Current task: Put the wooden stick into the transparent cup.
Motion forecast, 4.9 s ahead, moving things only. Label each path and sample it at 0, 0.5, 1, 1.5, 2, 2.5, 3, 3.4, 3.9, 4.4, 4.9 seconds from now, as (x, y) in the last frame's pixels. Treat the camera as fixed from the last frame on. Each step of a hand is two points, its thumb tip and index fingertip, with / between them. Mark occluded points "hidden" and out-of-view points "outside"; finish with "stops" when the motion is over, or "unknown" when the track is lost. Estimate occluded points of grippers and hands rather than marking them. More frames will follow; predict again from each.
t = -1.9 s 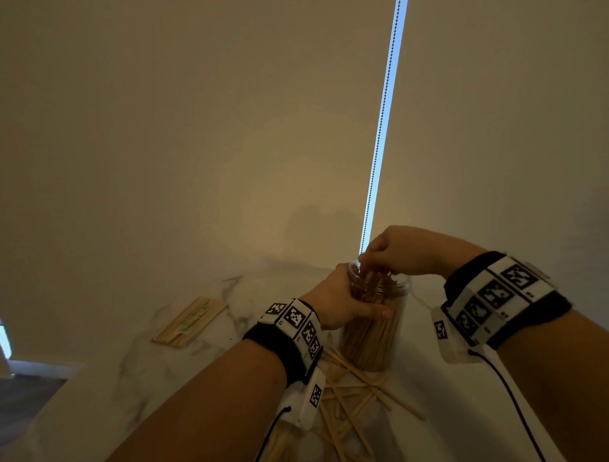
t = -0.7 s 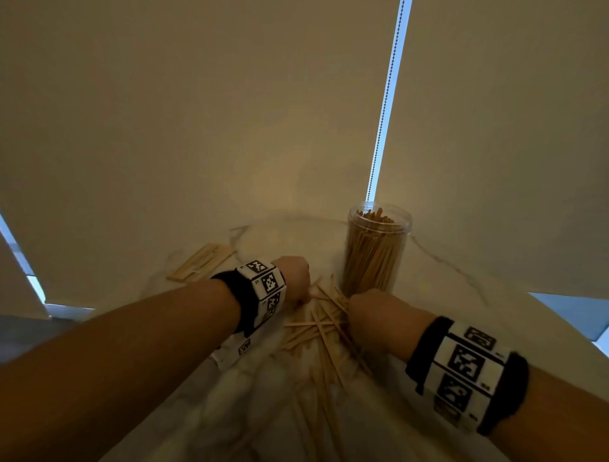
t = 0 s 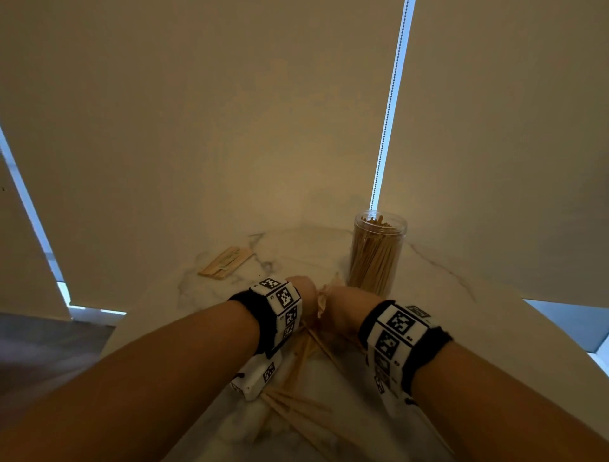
thick bundle of wooden sticks: (322, 305) (295, 290) (285, 262) (287, 264) (317, 276) (312, 266) (338, 262) (319, 255) (294, 387) (312, 357) (303, 326)
left hand: (313, 321)/(302, 315) (288, 294)/(287, 304) (289, 269)/(299, 272) (294, 266)/(301, 273) (320, 239)/(332, 278) (316, 242)/(301, 242) (357, 243)/(352, 267) (352, 241)/(342, 255) (303, 425)/(280, 357) (312, 364)/(292, 353) (313, 316)/(303, 334)
right hand: (317, 323)/(326, 317) (327, 331)/(345, 328) (333, 333)/(341, 325) (349, 315)/(360, 326) (334, 269)/(336, 269) (325, 268)/(312, 271) (350, 208)/(343, 194) (354, 223)/(361, 223) (409, 407)/(426, 410) (413, 389)/(417, 400) (389, 378)/(399, 383)

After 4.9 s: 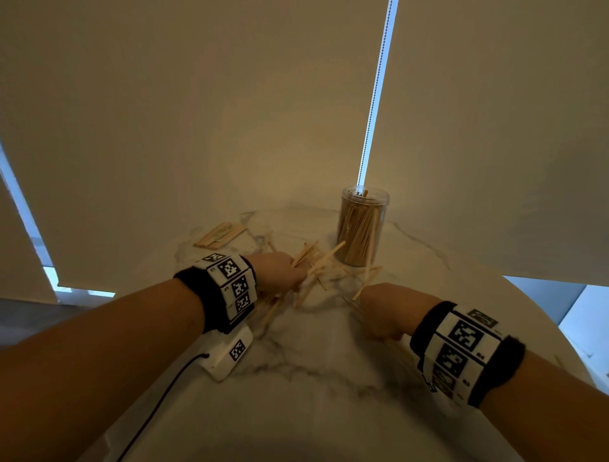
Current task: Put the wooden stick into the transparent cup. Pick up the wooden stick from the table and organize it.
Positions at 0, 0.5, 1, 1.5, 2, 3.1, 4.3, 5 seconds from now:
thick bundle of wooden sticks: (297, 270) (309, 243) (346, 186) (356, 191) (300, 173) (319, 171) (320, 176) (388, 180)
left hand: (304, 274)/(295, 291) (322, 222)/(328, 237) (357, 170)/(361, 196) (372, 185)/(358, 209) (292, 145)/(296, 155) (337, 161)/(338, 171) (316, 149)/(317, 163) (366, 205)/(334, 185)
right hand: (370, 323)/(379, 323) (347, 247)/(349, 245) (352, 157)/(345, 169) (370, 157)/(358, 139) (313, 215)/(316, 208) (325, 198)/(319, 205) (329, 151)/(338, 175) (398, 161)/(405, 182)

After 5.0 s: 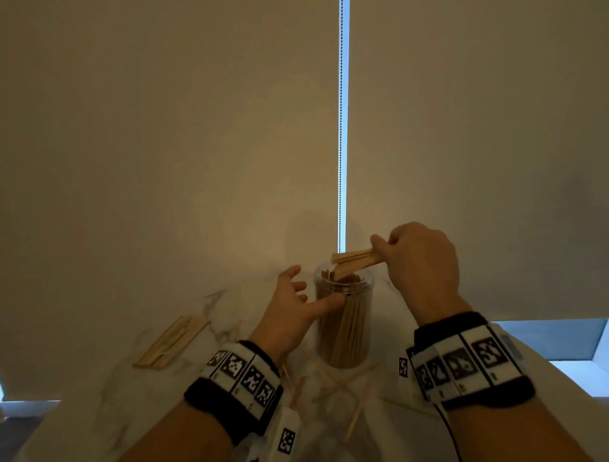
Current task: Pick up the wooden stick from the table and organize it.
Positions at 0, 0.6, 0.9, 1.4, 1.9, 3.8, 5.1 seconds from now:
thick bundle of wooden sticks: (366, 259) (337, 285) (343, 276) (345, 279) hidden hidden hidden
thin bundle of wooden sticks: hidden hidden hidden hidden (271, 402) (267, 383) (288, 427)
left hand: (343, 297)/(303, 266) (360, 307)/(323, 260) (362, 306)/(324, 261) (361, 307)/(323, 260) (275, 328)/(250, 327) (249, 360)/(245, 371) (316, 454)/(269, 460)
right hand: (375, 235)/(388, 259) (334, 269)/(338, 273) (338, 259)/(343, 261) (330, 263)/(344, 265) (310, 324)/(317, 335) (304, 421)/(313, 420) (425, 410)/(429, 409)

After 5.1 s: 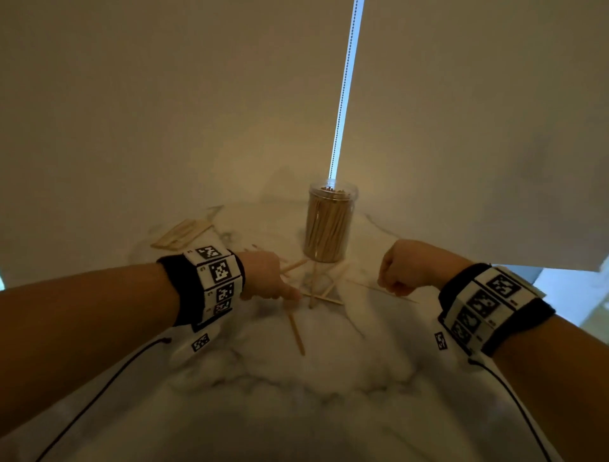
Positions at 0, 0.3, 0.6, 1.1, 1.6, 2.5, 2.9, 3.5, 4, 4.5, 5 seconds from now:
thin bundle of wooden sticks: (285, 276) (297, 286) (287, 282) (325, 273) (327, 284) (269, 256) (295, 238) (265, 228) (187, 193) (250, 206) (273, 191)
left hand: (302, 298)/(269, 301) (288, 319)/(270, 312) (288, 289)/(266, 301) (322, 307)/(324, 284) (325, 305)/(314, 298) (275, 238)/(253, 240) (286, 256)/(281, 255) (270, 243)/(257, 256) (198, 185)/(200, 198) (261, 176)/(273, 207) (278, 179)/(290, 188)
right hand: (382, 280)/(385, 282) (448, 319)/(457, 320) (471, 340)/(487, 341) (514, 345)/(526, 340) (431, 331)/(447, 342) (360, 256)/(362, 264) (322, 272)/(337, 271) (340, 279)/(349, 290) (305, 273)/(312, 272) (291, 214)/(289, 215) (278, 206)/(277, 192)

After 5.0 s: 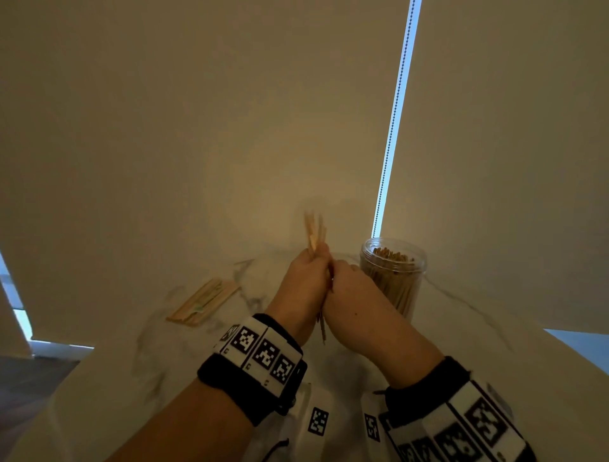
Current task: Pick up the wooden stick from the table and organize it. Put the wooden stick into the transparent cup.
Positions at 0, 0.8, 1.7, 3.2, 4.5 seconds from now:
thin bundle of wooden sticks: (318, 262) (313, 258) (308, 252) (390, 259) (385, 266)
left hand: (323, 244)/(336, 252) (277, 184)/(281, 195) (301, 205)/(293, 244) (412, 283)/(380, 237) (409, 286)/(354, 230)
right hand: (325, 281)/(321, 259) (322, 281)/(337, 297) (325, 240)/(318, 250) (371, 245)/(384, 253) (376, 249)/(376, 258)

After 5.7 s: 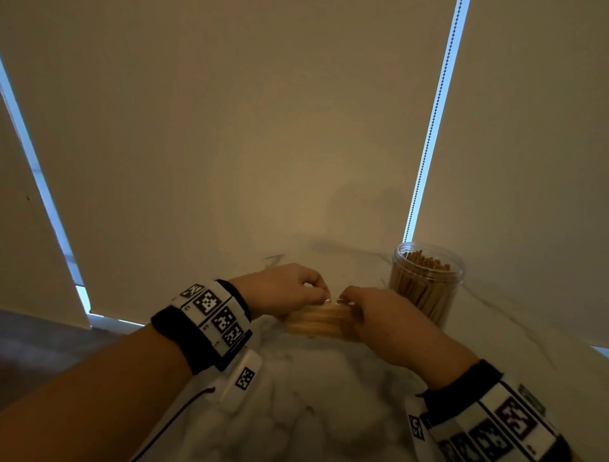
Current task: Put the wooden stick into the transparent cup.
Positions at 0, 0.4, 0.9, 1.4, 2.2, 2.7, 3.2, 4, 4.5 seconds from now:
plastic packet of wooden sticks: (322, 320) (333, 327) (387, 349) (389, 355) (395, 352) (397, 351) (403, 329) (360, 246) (324, 236)
single wooden stick: hidden hidden hidden (365, 277) (449, 243) (445, 251) hidden hidden hidden
left hand: (331, 296)/(330, 302) (325, 249)/(328, 277) (381, 275)/(378, 277) (343, 269)/(347, 272) (445, 246)/(434, 238) (444, 262)/(432, 260) (440, 206)/(423, 222) (371, 230)/(364, 229) (327, 223)/(334, 218)
right hand: (343, 319)/(335, 302) (340, 326)/(352, 335) (396, 351)/(396, 355) (388, 355)/(403, 358) (392, 347)/(400, 344) (392, 342)/(399, 336) (407, 316)/(417, 327) (390, 242)/(395, 251) (363, 261)/(382, 283)

